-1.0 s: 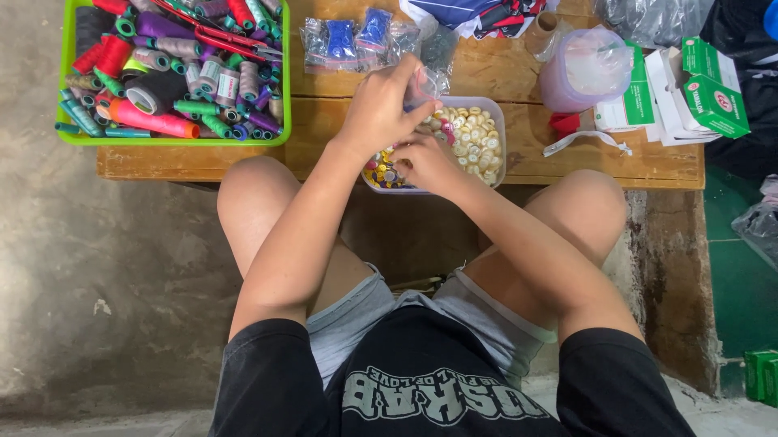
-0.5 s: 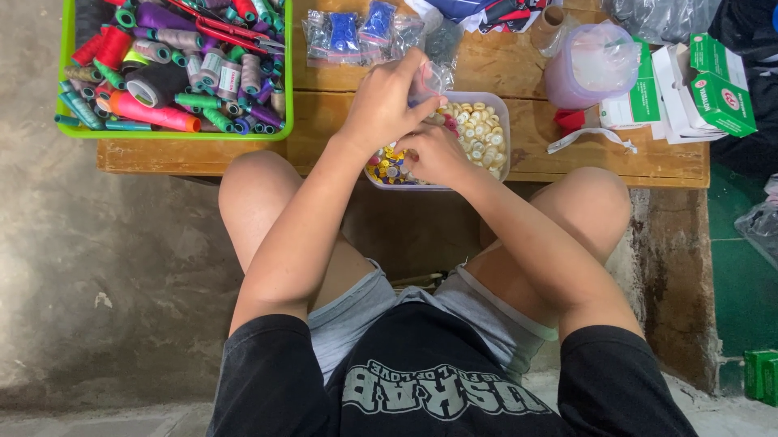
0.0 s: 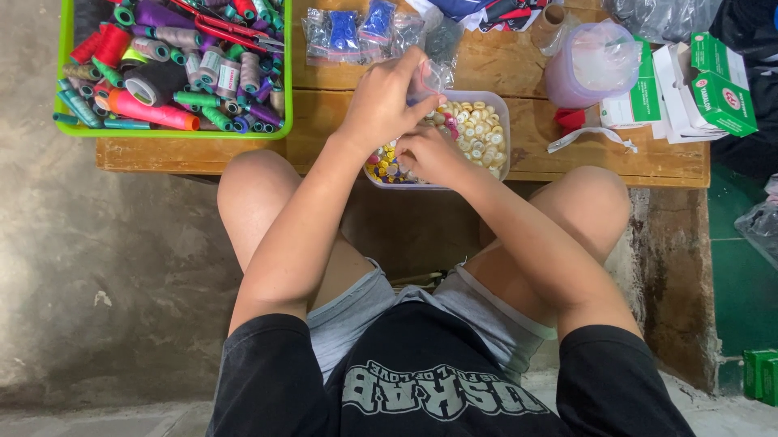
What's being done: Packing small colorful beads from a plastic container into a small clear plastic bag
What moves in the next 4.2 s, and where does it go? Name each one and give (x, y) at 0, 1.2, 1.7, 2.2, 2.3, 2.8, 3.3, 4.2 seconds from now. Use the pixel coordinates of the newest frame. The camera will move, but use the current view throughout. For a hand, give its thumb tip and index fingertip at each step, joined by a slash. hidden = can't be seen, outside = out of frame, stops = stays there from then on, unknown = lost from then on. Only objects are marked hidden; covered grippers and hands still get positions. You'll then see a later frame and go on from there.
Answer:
small clear plastic bag: (424, 81) (423, 82) (424, 81) (439, 99) (437, 100) (449, 113) (455, 121) (443, 81)
left hand: (439, 99)/(420, 77) (436, 100)/(421, 76) (436, 97)/(418, 76) (455, 115)/(441, 91) (454, 116)/(442, 92) (461, 129)/(448, 106) (475, 139)/(462, 110) (460, 83)/(448, 63)
right hand: (404, 155)/(403, 160) (410, 155)/(410, 165) (416, 132)/(404, 131) (455, 94)/(456, 84) (453, 96)/(454, 88) (455, 99)/(452, 88) (457, 108)/(463, 91) (476, 79)/(472, 78)

